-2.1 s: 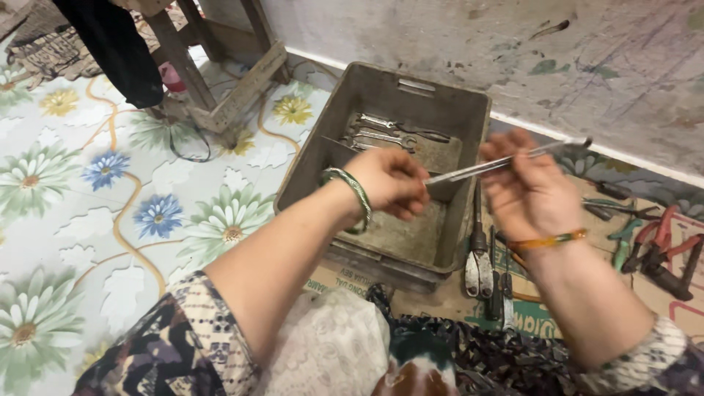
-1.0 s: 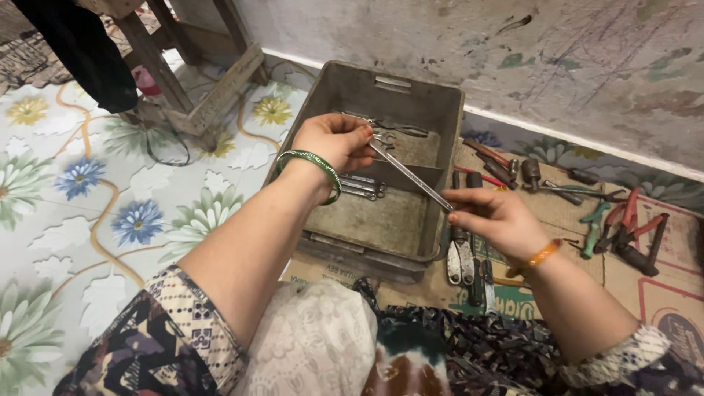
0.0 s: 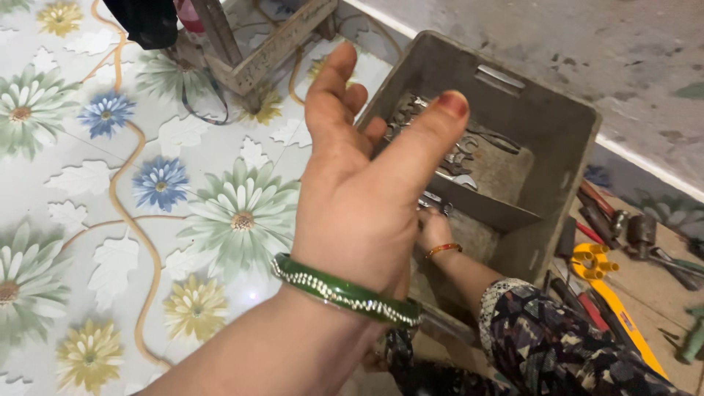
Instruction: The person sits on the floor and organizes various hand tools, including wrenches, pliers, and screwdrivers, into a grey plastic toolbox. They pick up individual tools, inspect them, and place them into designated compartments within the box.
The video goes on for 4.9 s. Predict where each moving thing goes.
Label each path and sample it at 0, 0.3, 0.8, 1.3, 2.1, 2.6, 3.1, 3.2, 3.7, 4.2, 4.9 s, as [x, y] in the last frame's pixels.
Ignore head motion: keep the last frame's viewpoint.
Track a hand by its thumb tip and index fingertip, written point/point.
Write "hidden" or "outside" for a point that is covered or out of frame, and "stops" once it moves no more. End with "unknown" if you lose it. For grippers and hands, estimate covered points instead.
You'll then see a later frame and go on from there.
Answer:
orange-handled pliers: hidden hidden hidden hidden [611, 358] [593, 353] [591, 351] [589, 353] [593, 343] [578, 345] [589, 343]
left hand: [450, 109]/[342, 54] [422, 112]/[359, 76] [409, 119]/[362, 85] [459, 126]/[406, 76] [436, 382]/[424, 362] [464, 361]/[450, 344] outside/[494, 392] outside/[441, 383] [468, 335]/[452, 317] [481, 343]/[471, 319] outside
right hand: [410, 225]/[409, 217] [396, 220]/[399, 214] [396, 222]/[399, 217] [409, 220]/[417, 204] [641, 370]/[630, 360] [632, 391]/[621, 386] [626, 386]/[615, 382] [619, 382]/[610, 378] [599, 369]/[588, 368] [569, 360]/[565, 361] [581, 356]/[577, 356]

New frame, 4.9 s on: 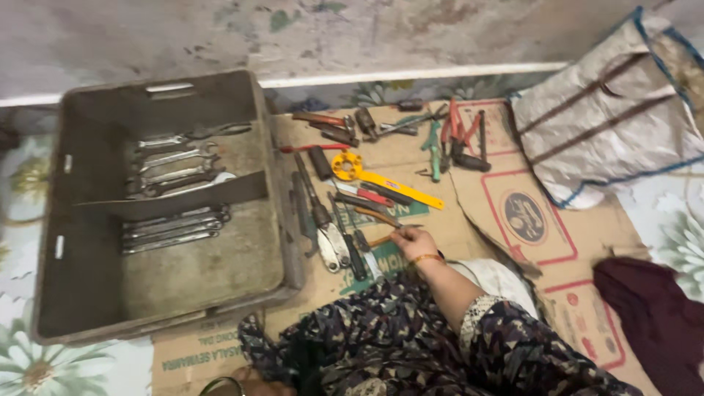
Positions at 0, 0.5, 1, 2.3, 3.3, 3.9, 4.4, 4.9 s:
orange-handled pliers: [385, 227] [388, 232] [388, 233] [400, 232] stops
left hand: outside outside/[270, 387] [296, 360]/[289, 342] [157, 288]/[118, 231] [286, 368]/[282, 294] [242, 361]/[238, 280] [234, 349]/[230, 272] [245, 318]/[241, 255]
right hand: [393, 237]/[395, 237] [408, 231]/[406, 232] [401, 227]/[398, 227] [371, 327]/[373, 318] [400, 312]/[395, 301] [367, 301]/[353, 294] [371, 274]/[367, 270] [373, 283]/[384, 260]

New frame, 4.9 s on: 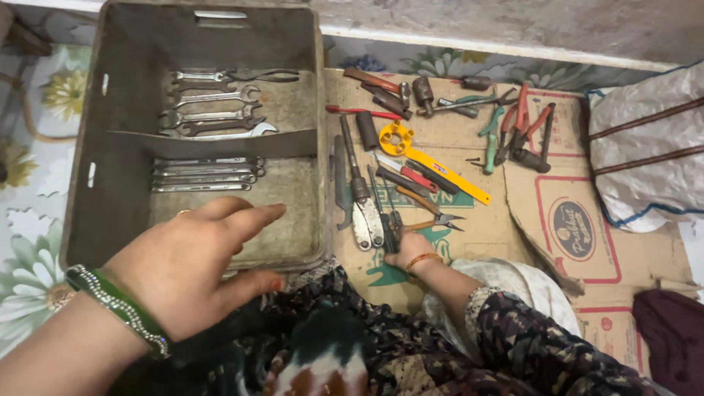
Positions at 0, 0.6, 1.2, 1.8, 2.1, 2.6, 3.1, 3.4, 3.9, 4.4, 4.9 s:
tool with dark brown handle: [431, 176] [431, 176] [431, 176] [431, 176] [431, 176] [431, 176] [431, 176] [431, 176] [425, 168] [433, 178] [389, 201]
left hand: [275, 280]/[275, 208] [276, 263]/[278, 186] [275, 253]/[272, 182] [263, 263]/[256, 188] [256, 265]/[248, 192] [256, 264]/[249, 187] [276, 246]/[274, 178] [269, 236]/[273, 172] [277, 231]/[280, 169] [282, 229]/[283, 166] [293, 243]/[289, 174]
right hand: [386, 259]/[401, 237] [386, 256]/[402, 238] [398, 250]/[400, 255] [408, 244]/[403, 246] [398, 256]/[404, 252] [412, 244]/[416, 240] [409, 221]/[413, 218] [436, 200]/[439, 184] [432, 195]/[437, 176] [428, 201]/[439, 195] [387, 221]/[386, 216]

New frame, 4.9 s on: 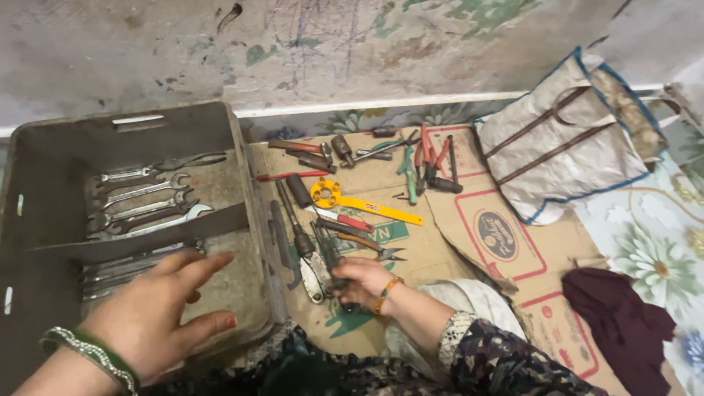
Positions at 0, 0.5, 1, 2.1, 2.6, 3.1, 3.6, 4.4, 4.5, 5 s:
tool with dark brown handle: [328, 255] [288, 340] [301, 372] [262, 376] [165, 368] [90, 363] [101, 363] stops
rusty dark open-end wrench: [148, 218] [148, 218] [148, 218] [148, 218] [148, 218] [148, 218] [145, 234] [168, 171] [182, 170] [143, 186]
left hand: [234, 319]/[225, 256] [246, 367]/[244, 279] [228, 356]/[231, 273] [156, 365]/[141, 288] [178, 346]/[182, 317] [105, 383]/[88, 371] [114, 382]/[103, 364] [110, 385]/[100, 371] [112, 385]/[101, 371] [113, 380]/[101, 372]
right hand: [339, 271]/[338, 267] [299, 363]/[285, 345] outside/[286, 369] [279, 380]/[268, 362] [195, 370]/[188, 367] [147, 186]/[151, 180] [173, 225]/[173, 221] [186, 178]/[185, 168] [204, 173]/[199, 166] [164, 192]/[159, 181]

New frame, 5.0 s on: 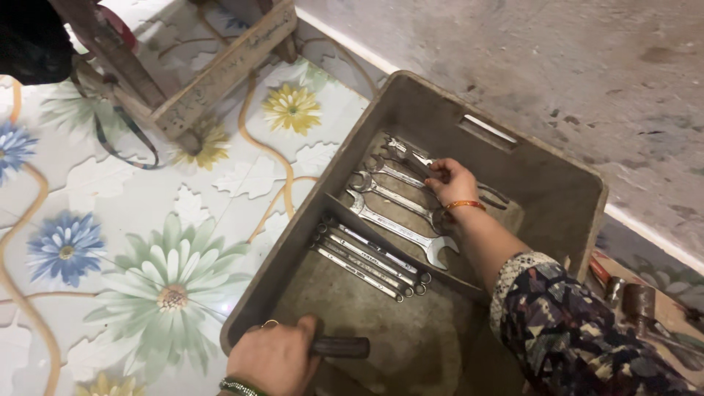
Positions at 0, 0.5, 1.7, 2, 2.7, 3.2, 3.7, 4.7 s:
rusty dark open-end wrench: [419, 165] [414, 163] [397, 150] [400, 152] [403, 165] stops
large silver open-end wrench: [399, 229] [399, 229] [399, 229] [399, 229] [399, 229] [399, 229] [399, 229] [384, 223]
slim silver open-end wrench: [404, 177] [404, 177] [404, 177] [404, 177] [398, 179] [394, 178] [392, 175] [411, 191]
right hand: [427, 181]/[432, 170] [426, 179]/[433, 166] [421, 165]/[415, 161] [428, 163]/[424, 161] [420, 194]/[416, 183] [413, 195]/[411, 183] [410, 189]/[411, 175] [396, 237]/[393, 222]

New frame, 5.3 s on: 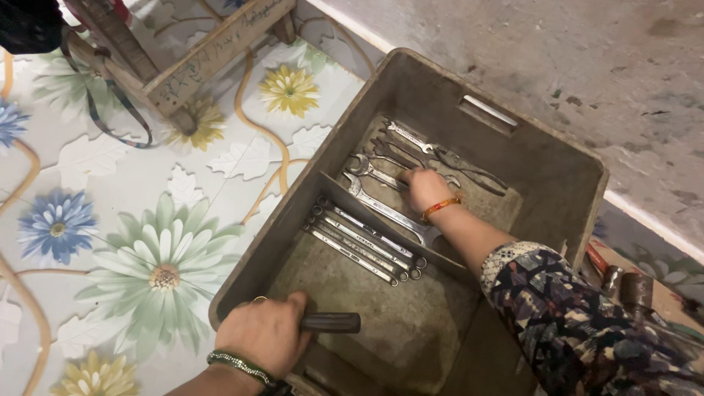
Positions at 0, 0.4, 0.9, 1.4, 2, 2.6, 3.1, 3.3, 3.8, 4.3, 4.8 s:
rusty dark open-end wrench: [405, 152] [405, 152] [405, 152] [405, 152] [405, 152] [409, 154] [442, 159] stops
medium silver open-end wrench: [388, 180] [387, 182] [381, 197] [379, 204] [378, 205] [388, 209] stops
slim silver open-end wrench: [398, 162] [398, 162] [398, 162] [398, 162] [398, 162] [398, 162] [398, 162] [398, 162] [407, 161] [401, 188] [400, 172]
right hand: [403, 196]/[399, 180] [400, 198]/[395, 177] [393, 211]/[388, 192] [394, 220]/[392, 203] [388, 221]/[388, 205] [430, 175]/[427, 169] [462, 163]/[459, 158] [424, 175]/[424, 169] [418, 179]/[421, 171] [406, 202]/[414, 187] [401, 185]/[403, 170]

